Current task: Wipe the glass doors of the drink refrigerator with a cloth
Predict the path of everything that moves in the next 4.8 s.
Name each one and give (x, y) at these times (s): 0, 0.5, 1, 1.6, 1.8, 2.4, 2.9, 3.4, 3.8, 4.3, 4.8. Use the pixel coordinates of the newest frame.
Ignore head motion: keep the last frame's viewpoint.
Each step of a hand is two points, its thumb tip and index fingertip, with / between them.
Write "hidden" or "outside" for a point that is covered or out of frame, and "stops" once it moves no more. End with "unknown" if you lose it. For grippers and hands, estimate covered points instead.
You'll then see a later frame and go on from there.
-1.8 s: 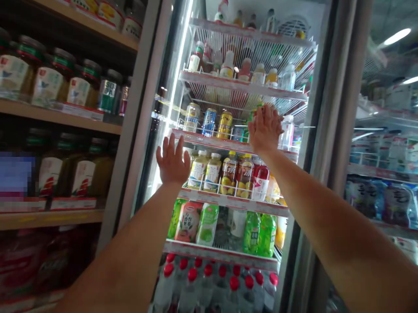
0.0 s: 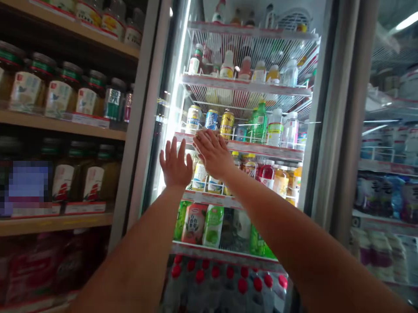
small pale wiping cloth: (209, 142) (299, 118) (234, 120) (248, 123) (272, 116) (271, 128) (262, 143) (233, 168) (271, 148) (304, 136) (307, 137)
right hand: (200, 154)/(195, 139) (283, 124)/(285, 109) (219, 127)/(222, 110) (239, 131)/(236, 116) (260, 124)/(260, 107) (257, 133)/(258, 116) (247, 151)/(250, 134) (224, 183)/(220, 164) (263, 156)/(257, 141) (292, 141)/(293, 126) (292, 144)/(292, 128)

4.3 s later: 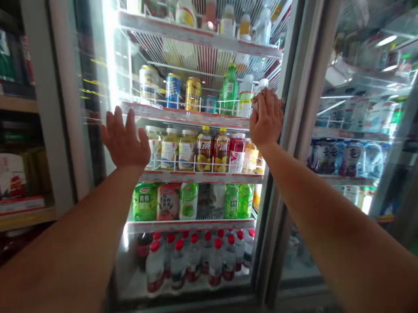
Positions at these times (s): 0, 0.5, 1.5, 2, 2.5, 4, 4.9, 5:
small pale wiping cloth: (268, 104) (271, 106) (233, 129) (231, 130) (233, 129) (241, 130) (234, 141) (238, 139)
left hand: (145, 133)/(130, 111) (146, 132)/(131, 110) (147, 132)/(132, 110) (147, 132)/(132, 110) (147, 133)/(132, 111) (189, 153)/(184, 133) stops
right hand: (256, 111)/(258, 93) (257, 114)/(257, 96) (230, 142)/(219, 128) (228, 144)/(215, 130) (229, 143)/(218, 127) (231, 141)/(226, 122) (224, 152)/(218, 135) (228, 147)/(225, 129)

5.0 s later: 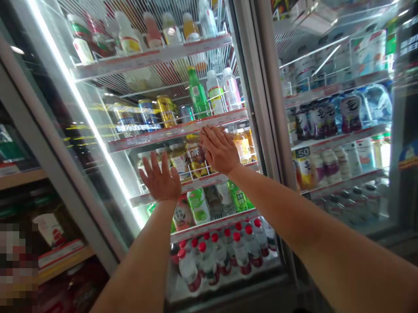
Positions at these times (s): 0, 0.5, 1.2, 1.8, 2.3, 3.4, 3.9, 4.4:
small pale wiping cloth: (213, 140) (219, 138) (200, 162) (197, 164) (202, 163) (221, 170) (202, 160) (214, 157)
left hand: (175, 168)/(164, 153) (175, 168)/(164, 153) (175, 168)/(165, 153) (174, 169)/(164, 154) (173, 169)/(165, 154) (174, 168)/(165, 154) (210, 189)/(202, 166) (221, 163)/(204, 147)
right hand: (207, 150)/(198, 135) (209, 148)/(203, 131) (203, 175)/(187, 167) (199, 177)/(182, 169) (199, 178)/(185, 169) (218, 185)/(205, 174) (205, 173)/(198, 150) (229, 157)/(226, 138)

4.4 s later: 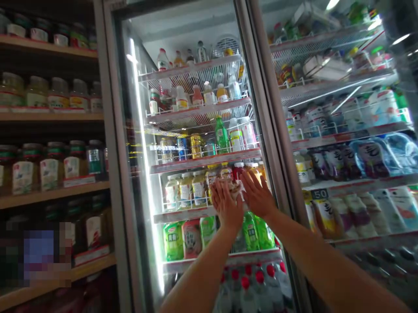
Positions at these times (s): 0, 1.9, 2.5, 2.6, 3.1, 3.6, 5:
small pale wiping cloth: (231, 188) (193, 156) (322, 151) (322, 157) (353, 169) (389, 171) (365, 173)
left hand: (236, 194)/(224, 178) (216, 174)/(214, 157) (313, 173)/(325, 158) (313, 170)/(320, 156) (322, 172)/(319, 156) (320, 173)/(317, 157) (329, 175)/(330, 160)
right hand: (244, 190)/(242, 174) (243, 189)/(239, 173) (320, 159)/(314, 147) (319, 165)/(314, 153) (343, 171)/(345, 160) (377, 163)/(374, 153) (357, 172)/(358, 164)

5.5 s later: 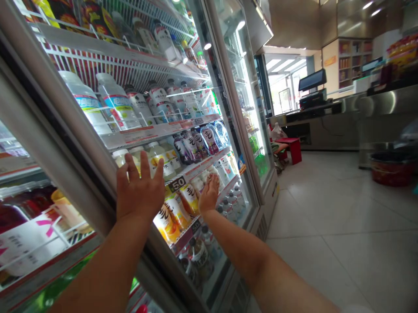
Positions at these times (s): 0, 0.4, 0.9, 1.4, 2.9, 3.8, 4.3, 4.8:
small pale wiping cloth: (212, 183) (175, 177) (161, 140) (167, 137) (164, 134) (175, 133) (176, 141) (187, 149)
left hand: (163, 179)/(164, 159) (159, 180)/(161, 160) (157, 180)/(156, 160) (157, 182)/(155, 163) (158, 185)/(156, 164) (157, 186)/(155, 164) (164, 178)/(161, 159) (165, 161)/(150, 142)
right hand: (205, 182)/(209, 172) (174, 185)/(171, 167) (167, 148)/(157, 136) (163, 145)/(159, 129) (157, 142)/(151, 127) (169, 137)/(166, 124) (172, 146)/(167, 135) (182, 157)/(174, 146)

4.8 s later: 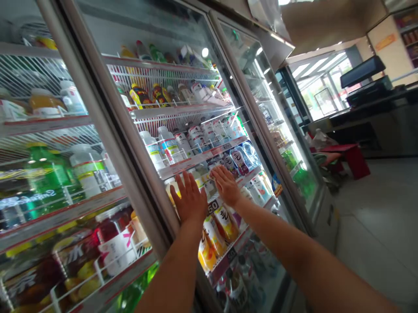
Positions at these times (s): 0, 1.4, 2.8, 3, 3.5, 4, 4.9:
small pale wiping cloth: (219, 175) (200, 167) (203, 178) (218, 204) (71, 210) outside outside
left hand: (202, 188)/(190, 173) (204, 187)/(191, 172) (200, 195)/(194, 180) (195, 211)/(195, 192) outside outside outside
right hand: (215, 183)/(208, 172) (203, 172)/(194, 164) (206, 187)/(194, 178) (223, 210)/(210, 201) (95, 214)/(58, 203) outside outside

